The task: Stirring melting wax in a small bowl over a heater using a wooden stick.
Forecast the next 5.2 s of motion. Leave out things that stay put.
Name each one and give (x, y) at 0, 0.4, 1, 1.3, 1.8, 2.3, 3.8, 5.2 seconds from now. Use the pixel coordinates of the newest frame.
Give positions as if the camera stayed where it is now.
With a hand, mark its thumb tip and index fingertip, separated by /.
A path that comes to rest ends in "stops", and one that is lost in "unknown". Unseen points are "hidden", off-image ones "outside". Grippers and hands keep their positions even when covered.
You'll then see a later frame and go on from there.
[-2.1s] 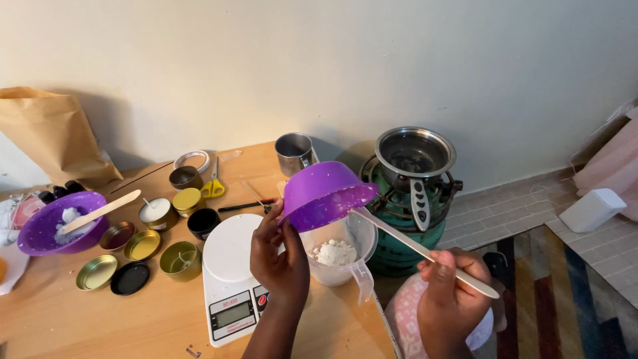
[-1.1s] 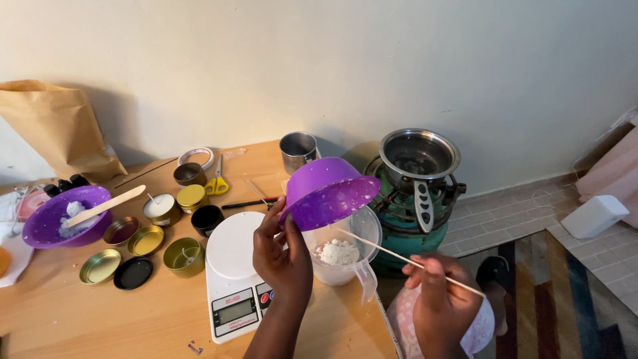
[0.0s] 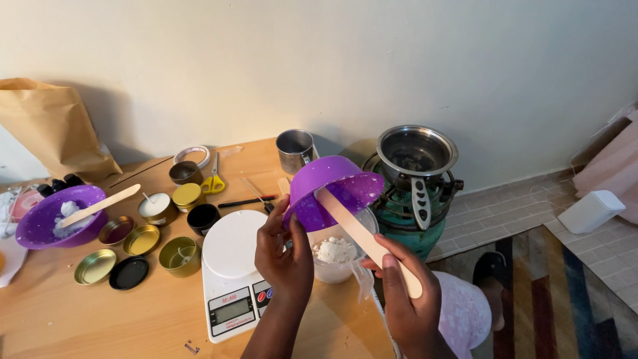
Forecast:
small purple plastic bowl: (332, 192) (330, 192) (327, 192) (331, 195) (333, 194) (329, 193) (331, 195) (319, 184)
flat wooden stick: (368, 242) (382, 237) (375, 245) (386, 244) (387, 241) (353, 251) (374, 244) (360, 240)
left hand: (292, 219)/(288, 222) (292, 219)/(287, 220) (287, 219)/(280, 211) (291, 219)/(287, 219) (292, 220)/(288, 215) (288, 219)/(284, 220) (289, 220)/(284, 224) (284, 219)/(279, 225)
right hand: (389, 259)/(378, 238) (396, 264)/(393, 233) (373, 268)/(371, 256) (388, 274)/(384, 251) (395, 265)/(389, 241) (365, 276)/(353, 255) (390, 263)/(380, 248) (464, 229)/(441, 221)

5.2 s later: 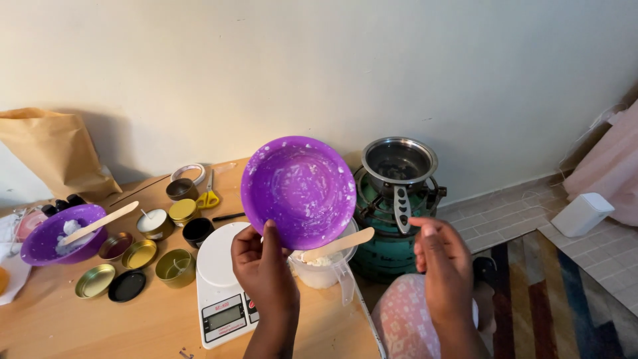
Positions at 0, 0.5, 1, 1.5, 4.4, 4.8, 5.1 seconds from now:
small purple plastic bowl: (298, 192) (390, 185) (427, 139) (406, 155) (404, 146) stops
flat wooden stick: (337, 245) (337, 245) (337, 245) (337, 245) (258, 154) stops
clear plastic measuring jug: (323, 258) (323, 258) (323, 258) (323, 258) (233, 165) (239, 162) (244, 164)
left hand: (267, 225)/(263, 231) (335, 240)/(322, 216) (461, 254)/(449, 280) (441, 245)/(438, 261) (398, 266)/(405, 264) (407, 221)/(414, 219) (418, 208)/(425, 206)
right hand: (428, 228)/(410, 221) (451, 210)/(447, 210) (460, 155)/(465, 160) (433, 156)/(436, 159) (262, 183)/(264, 188) (257, 179)/(261, 176) (283, 187)/(281, 185)

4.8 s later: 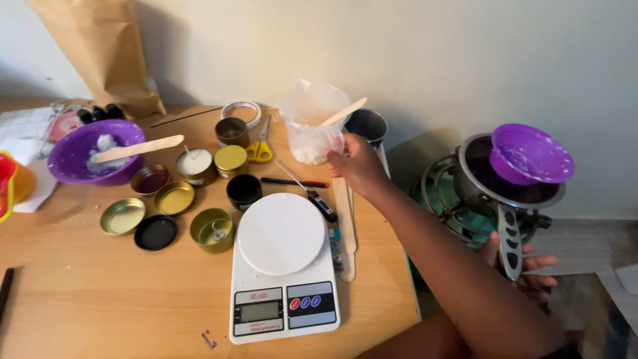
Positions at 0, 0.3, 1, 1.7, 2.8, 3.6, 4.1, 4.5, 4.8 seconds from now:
small purple plastic bowl: (529, 156) (529, 156) (529, 156) (529, 156) (534, 154) (532, 160) (522, 168) stops
flat wooden stick: (343, 211) (343, 211) (351, 210) (455, 197) (564, 206) (555, 212) (551, 213) (570, 214) (560, 232)
left hand: (507, 260)/(514, 258) (523, 244)/(526, 241) (522, 244)/(536, 252) (519, 243)/(531, 252) (505, 233)/(545, 253) (506, 237)/(527, 250) (507, 238)/(533, 250) (508, 239)/(535, 248) (502, 238)/(534, 253)
right hand: (328, 151)/(332, 146) (366, 175)/(359, 169) (345, 233)/(366, 247) (474, 230)/(467, 224) (567, 220)/(568, 219) (564, 223)/(561, 224) (560, 223)/(555, 225) (574, 234)/(574, 230) (573, 255)/(568, 254)

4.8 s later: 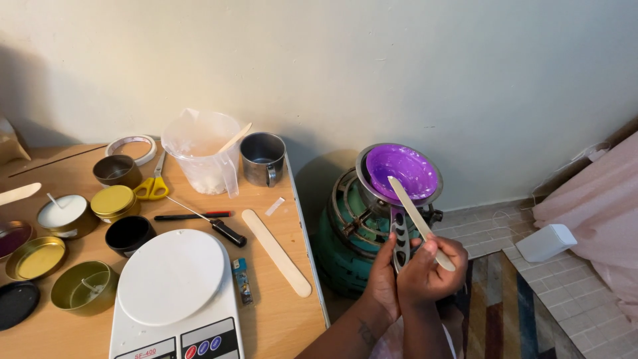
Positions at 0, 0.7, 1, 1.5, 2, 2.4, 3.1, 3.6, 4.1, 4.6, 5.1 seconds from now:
small purple plastic bowl: (402, 173) (397, 170) (397, 166) (397, 167) (400, 172) (406, 173) (413, 173) (414, 171) (413, 169) (411, 160) (405, 156)
flat wooden stick: (422, 223) (416, 224) (416, 219) (415, 216) (416, 216) (418, 205) (438, 212) (417, 216) (416, 215) (421, 201) (416, 200)
right hand: (434, 242)/(434, 242) (430, 235)/(427, 239) (430, 229)/(427, 233) (429, 225)/(427, 228) (428, 224)/(425, 229) (418, 218)/(419, 214) (449, 239)/(447, 235) (437, 234)/(431, 235) (436, 231)/(430, 235) (438, 227)/(438, 214) (430, 222)/(429, 207)

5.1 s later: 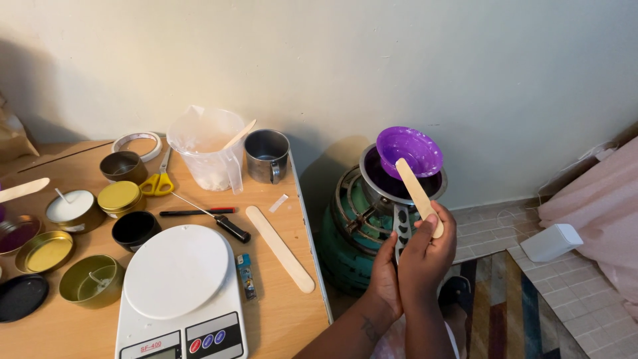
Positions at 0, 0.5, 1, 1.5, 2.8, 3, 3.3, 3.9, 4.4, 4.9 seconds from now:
flat wooden stick: (420, 197) (417, 203) (412, 207) (420, 209) (421, 203) (424, 204) (424, 210) (453, 215) (435, 211) (428, 210)
right hand: (434, 219)/(433, 205) (438, 225)/(434, 213) (436, 228)/(431, 216) (444, 234)/(440, 221) (441, 228)/(438, 216) (443, 228)/(440, 216) (446, 232)/(441, 221) (472, 240)/(468, 232) (459, 236)/(453, 228) (449, 232)/(444, 224)

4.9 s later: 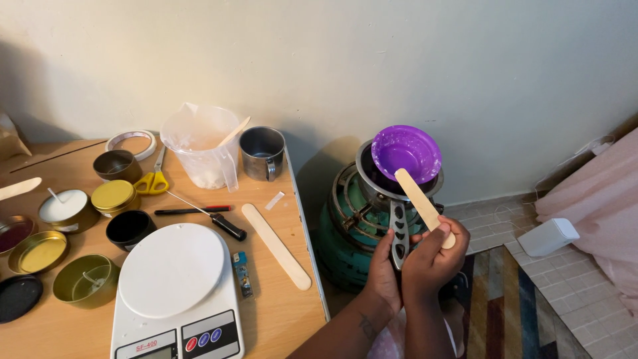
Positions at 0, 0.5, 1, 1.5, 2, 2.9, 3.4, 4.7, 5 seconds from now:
small purple plastic bowl: (407, 156) (406, 161) (406, 168) (404, 168) (400, 167) (401, 160) (407, 152) stops
flat wooden stick: (425, 207) (421, 209) (429, 209) (424, 223) (422, 227) (416, 215) (421, 210) (428, 210) (428, 211)
right hand: (446, 229)/(440, 221) (443, 226)/(437, 219) (452, 235)/(446, 227) (451, 250)/(445, 243) (449, 253)/(443, 247) (443, 233)/(434, 228) (446, 227)/(438, 222) (450, 234)/(446, 226) (452, 236)/(447, 228)

